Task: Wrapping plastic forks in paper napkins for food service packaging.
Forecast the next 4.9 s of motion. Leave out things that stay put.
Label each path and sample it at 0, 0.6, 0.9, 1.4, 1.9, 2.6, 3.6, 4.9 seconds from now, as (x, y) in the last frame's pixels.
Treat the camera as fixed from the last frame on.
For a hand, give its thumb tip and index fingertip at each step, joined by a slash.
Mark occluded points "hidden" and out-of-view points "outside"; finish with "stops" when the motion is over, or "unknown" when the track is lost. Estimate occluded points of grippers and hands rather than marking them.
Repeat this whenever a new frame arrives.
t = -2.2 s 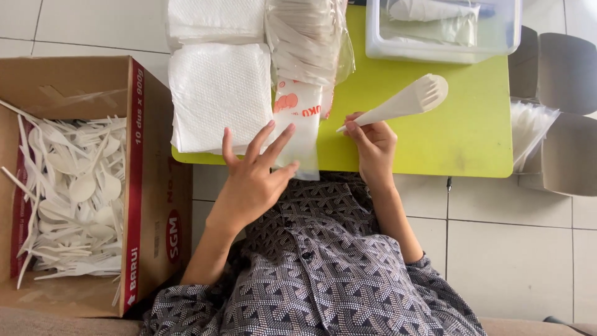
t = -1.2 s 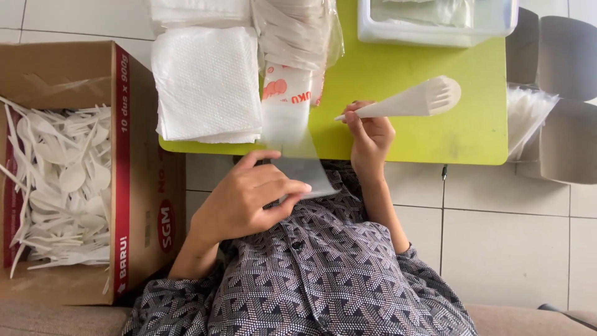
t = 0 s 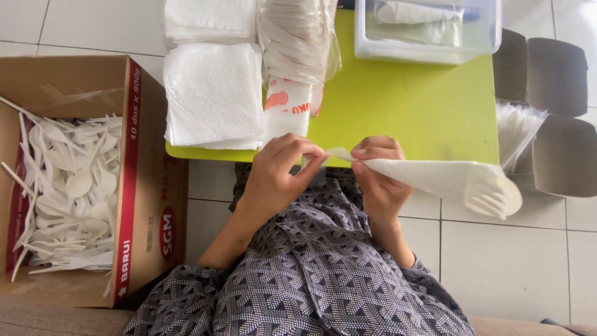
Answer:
napkin-wrapped fork and spoon: (438, 178) (431, 172) (428, 164) (396, 164) (375, 159) (356, 139) (387, 73) (414, 22)
clear plastic sleeve: (331, 157) (327, 156) (325, 160) (328, 205) (320, 210) (341, 150) (399, 64) (414, 23)
left hand: (325, 152)/(324, 153) (324, 158)/(327, 155) (326, 165)/(332, 158) (332, 192)/(338, 183) (326, 189)/(330, 192) (322, 168)/(318, 155) (383, 49)/(389, 9) (387, 12)/(396, 8)
right hand: (350, 162)/(355, 158) (345, 157)/(349, 153) (344, 157)/(346, 153) (334, 200)/(330, 189) (343, 190)/(343, 177) (379, 131)/(396, 101) (415, 95)/(413, 89) (435, 24)/(440, 0)

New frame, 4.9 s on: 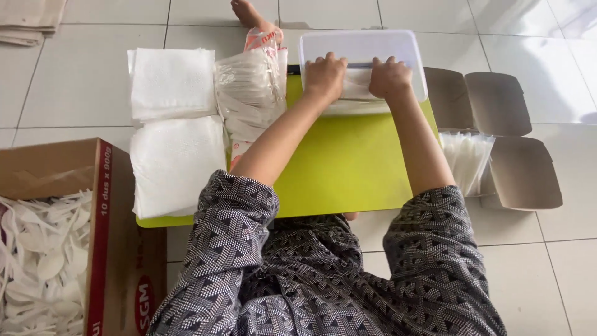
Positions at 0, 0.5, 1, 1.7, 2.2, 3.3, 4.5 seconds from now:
napkin-wrapped fork and spoon: (357, 82) (348, 90) stops
clear plastic sleeve: (357, 82) (348, 90) stops
left hand: (331, 76)/(338, 71) (246, 58)/(254, 52) outside (45, 286)/(38, 267) (31, 280)/(31, 264) (50, 280)/(40, 265) (50, 268)/(38, 269)
right hand: (377, 81)/(377, 60) (372, 62)/(362, 28) outside (54, 234)/(26, 236) (65, 229)/(35, 236) (78, 232)/(59, 235) (79, 237)/(77, 231)

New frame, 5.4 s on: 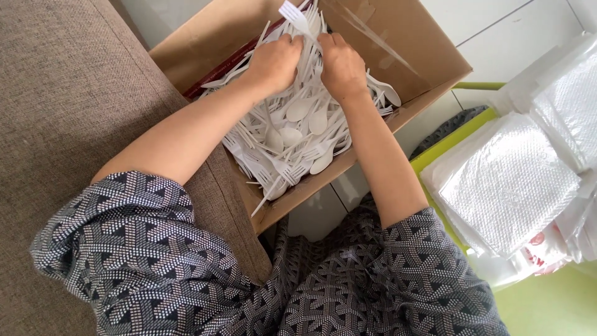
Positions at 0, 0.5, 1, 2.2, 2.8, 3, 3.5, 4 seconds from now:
white plastic fork and spoon: (304, 26) (302, 37) (300, 33) outside outside outside outside outside
white paper napkin: (506, 183) (506, 183) (506, 183) (506, 183) (509, 189) (546, 214) outside outside
left hand: (283, 61)/(297, 45) (281, 37)/(293, 42) outside/(296, 12) outside (520, 213)/(558, 173) (578, 214)/outside outside outside
right hand: (339, 67)/(323, 46) (321, 57)/(322, 52) (310, 44)/(309, 52) outside outside outside outside outside

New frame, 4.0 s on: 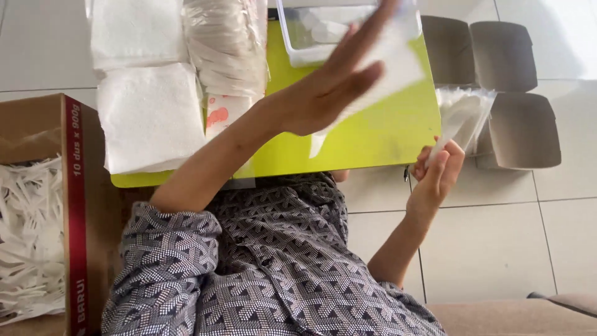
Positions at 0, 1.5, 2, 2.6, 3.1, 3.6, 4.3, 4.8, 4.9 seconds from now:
white plastic fork and spoon: (448, 135) (386, 109) (338, 115) (332, 134) (317, 143) (316, 137) stops
white paper napkin: (378, 84) (332, 130) (321, 112) stops
left hand: (379, 73)/(392, 2) (342, 167)/(327, 137) (333, 161)/(320, 146) (328, 142)/(329, 135) (305, 149)/(310, 145) (299, 142)/(305, 138) (302, 141)/(308, 138) (297, 143)/(307, 139) (297, 142)/(307, 138)
right hand: (444, 150)/(435, 147) (396, 125)/(399, 119) (360, 131)/(356, 126) (338, 136)/(336, 133) (346, 144)/(346, 141) (351, 138)/(350, 136) (360, 135)/(353, 134) (330, 158)/(344, 130) (323, 164)/(342, 131)

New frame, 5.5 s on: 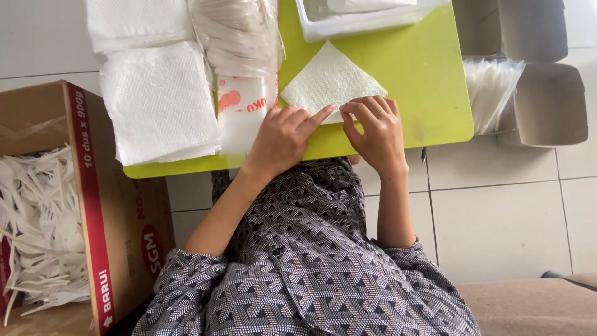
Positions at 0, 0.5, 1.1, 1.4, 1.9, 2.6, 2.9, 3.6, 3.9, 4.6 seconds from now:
white plastic fork and spoon: (328, 116) (324, 117) (321, 127) (326, 139) (325, 132) (325, 125) (324, 124) (323, 128) (325, 129) (325, 120)
white paper napkin: (333, 86) (330, 86) (338, 93) (350, 105) (352, 101) (351, 101) (349, 102) (346, 107) (345, 115) (342, 114)
left hand: (307, 122)/(331, 107) (314, 127)/(321, 123) (308, 141)/(318, 128) (313, 150)/(318, 136) (312, 135)/(312, 122) (310, 133)/(313, 117) (310, 131)/(313, 119) (309, 138)/(311, 124) (306, 130)/(305, 125) (304, 129)/(306, 112)
right hand: (344, 112)/(341, 109) (338, 108)/(337, 100) (345, 137)/(344, 126) (371, 142)/(357, 134) (370, 139)/(355, 128) (370, 129)/(362, 126) (372, 128)/(362, 123) (372, 125)/(365, 119) (374, 122)/(366, 116) (378, 115)/(369, 110)

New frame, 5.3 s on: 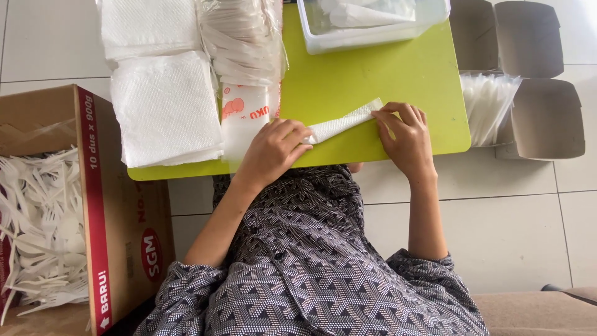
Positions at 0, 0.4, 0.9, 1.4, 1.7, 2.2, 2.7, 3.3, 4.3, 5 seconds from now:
white plastic fork and spoon: (326, 130) (324, 123) (321, 116) (317, 112) (293, 120) (253, 139) (254, 124) (285, 95) (396, 131) (408, 145)
white paper napkin: (342, 122) (340, 118) (335, 114) (328, 112) (304, 122) (265, 140) (259, 127) (286, 98) (384, 134) (392, 147)
clear plastic sleeve: hidden hidden hidden hidden hidden (233, 154) (233, 154) (249, 150) (235, 143) (266, 155)
left hand: (311, 146)/(311, 135) (304, 127)/(303, 117) (302, 131)/(306, 113) (296, 118)/(303, 108) (274, 109)/(278, 105) (221, 121)/(229, 129) (210, 156)/(193, 104) (240, 171)/(246, 167) (252, 152)/(247, 151) (267, 162)/(266, 160)
right hand: (380, 121)/(375, 114) (381, 117)/(375, 109) (374, 118)/(372, 103) (369, 111)/(367, 109) (350, 140)/(342, 131) (306, 146)/(307, 140) (285, 134)/(281, 132) (271, 139)/(274, 134) (281, 146)/(298, 135) (287, 147)/(304, 139)

